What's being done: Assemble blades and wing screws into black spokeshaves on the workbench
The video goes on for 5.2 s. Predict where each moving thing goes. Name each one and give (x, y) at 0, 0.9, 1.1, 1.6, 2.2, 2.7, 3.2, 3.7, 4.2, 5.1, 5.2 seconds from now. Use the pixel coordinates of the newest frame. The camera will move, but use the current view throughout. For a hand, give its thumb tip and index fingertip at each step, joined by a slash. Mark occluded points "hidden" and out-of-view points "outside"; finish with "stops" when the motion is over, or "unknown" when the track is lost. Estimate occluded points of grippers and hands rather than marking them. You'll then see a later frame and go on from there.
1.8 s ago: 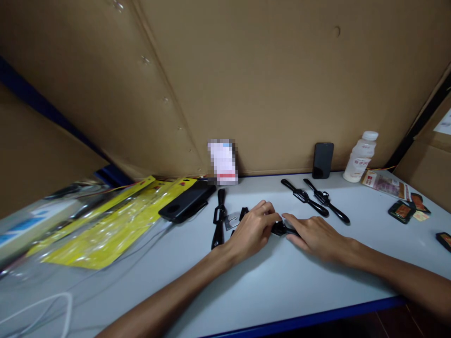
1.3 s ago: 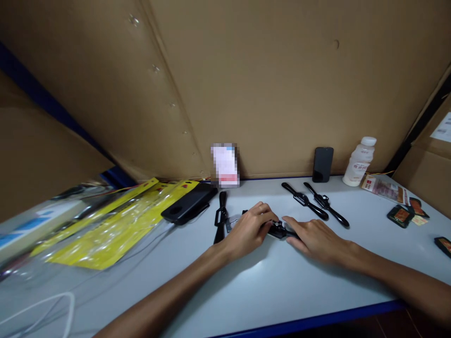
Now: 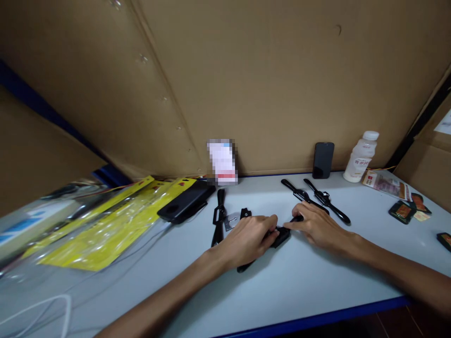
black spokeshave: (280, 237) (279, 239) (279, 240) (280, 243) (294, 225) (293, 208) (296, 202) stops
black spokeshave: (219, 216) (219, 216) (219, 216) (219, 216) (219, 216) (219, 216) (215, 220) (227, 206) (284, 228) (277, 218) (271, 220)
left hand: (274, 232)/(271, 235) (270, 236)/(266, 243) (270, 238)/(266, 245) (268, 241)/(269, 244) (256, 216)/(249, 225) (226, 197)/(223, 203) (224, 210)/(220, 213) (231, 204)/(228, 209) (273, 231)/(278, 233) (262, 215)/(259, 222) (265, 217)/(262, 220)
right hand: (304, 225)/(284, 229) (294, 229)/(279, 223) (293, 230)/(279, 227) (291, 231)/(278, 225) (308, 215)/(299, 214) (304, 215)/(308, 216) (299, 213)/(302, 215) (299, 211)/(304, 220) (307, 190)/(316, 205) (290, 233)/(281, 231) (290, 234)/(281, 235)

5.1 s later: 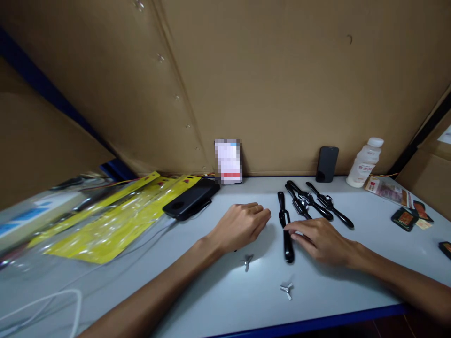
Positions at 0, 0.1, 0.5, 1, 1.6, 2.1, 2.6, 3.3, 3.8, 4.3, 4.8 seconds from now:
black spokeshave: (285, 219) (280, 221) (273, 220) (275, 218) (286, 212) (287, 213) (287, 213) (277, 233) stops
silver wing screw: (288, 289) (288, 289) (288, 289) (288, 289) (250, 227) (248, 230) stops
slotted steel blade: (236, 220) (236, 220) (236, 220) (236, 220) (235, 217) (235, 216) (230, 222) (275, 224) (276, 227) stops
left hand: (266, 216)/(262, 222) (270, 218)/(265, 220) (266, 229)/(268, 220) (285, 262)/(287, 250) (248, 216)/(248, 222) (236, 225)/(237, 212) (233, 217)/(235, 218) (272, 219)/(278, 222) (274, 222)/(283, 224) (275, 223)/(283, 226) (273, 218)/(281, 217)
right hand: (294, 235)/(285, 233) (294, 236)/(285, 237) (306, 216)/(303, 215) (297, 227)/(295, 224) (307, 224)/(304, 222) (306, 224)/(303, 224) (306, 224)/(303, 223) (294, 239)/(292, 237) stops

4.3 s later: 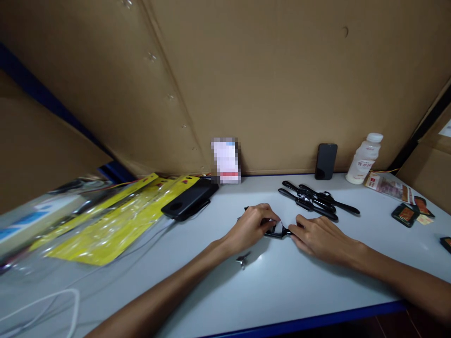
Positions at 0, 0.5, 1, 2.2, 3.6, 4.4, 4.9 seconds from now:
black blade cap plate: (247, 213) (247, 213) (247, 213) (277, 224) stops
left hand: (274, 221)/(282, 224) (272, 216)/(280, 216) (240, 198)/(247, 199) (271, 218)/(272, 223) (269, 229)/(275, 222) (272, 231)/(278, 219) (257, 208)/(259, 205)

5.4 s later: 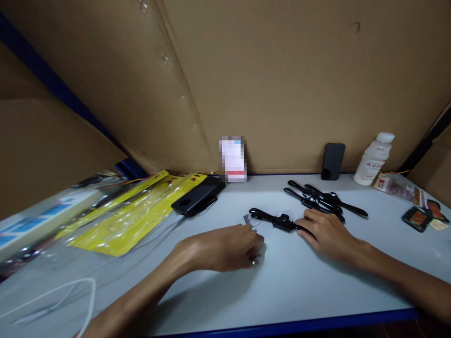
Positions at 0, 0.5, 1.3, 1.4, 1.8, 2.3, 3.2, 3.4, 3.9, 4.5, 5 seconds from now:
silver wing screw: (253, 226) (252, 223) (267, 217) (274, 218) hidden hidden hidden hidden hidden hidden hidden
silver wing screw: (255, 260) (274, 233) (274, 233) (274, 233) hidden hidden hidden hidden hidden hidden hidden
left hand: (246, 259)/(248, 260) (242, 223)/(245, 227) (261, 216)/(258, 227) (268, 218)/(265, 227) (270, 220)/(275, 226) (269, 221)/(277, 224) (283, 215)/(281, 224) (285, 216)/(282, 223) (282, 216)/(290, 218) (287, 214)/(287, 223) (282, 215)/(287, 222)

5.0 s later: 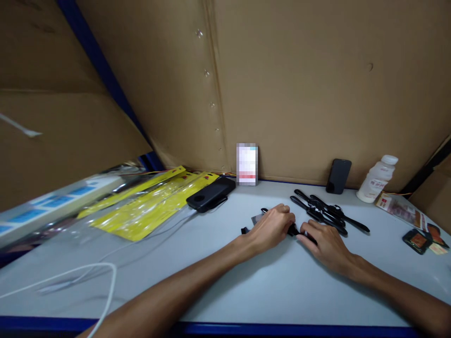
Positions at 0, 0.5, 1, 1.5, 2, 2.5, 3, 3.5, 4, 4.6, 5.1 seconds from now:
right hand: (299, 235)/(302, 238) (299, 236)/(302, 240) (299, 236)/(301, 239) (299, 235)/(302, 239) (299, 236)/(302, 239) (299, 236)/(302, 239) (299, 236)/(302, 239) (299, 236)/(302, 239) (299, 236)/(301, 237) (299, 236)/(295, 230) (299, 236)/(296, 232)

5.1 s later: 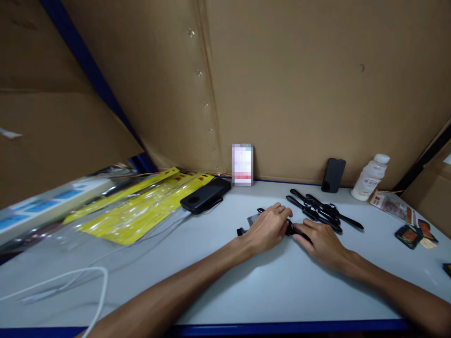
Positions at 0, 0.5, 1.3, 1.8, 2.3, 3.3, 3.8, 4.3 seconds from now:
left hand: (285, 222)/(290, 227) (285, 223)/(288, 227) (272, 222)/(287, 224) (273, 219)/(283, 224) (271, 223)/(282, 225) (271, 224)/(285, 227) (280, 221)/(292, 224) (279, 221)/(280, 226)

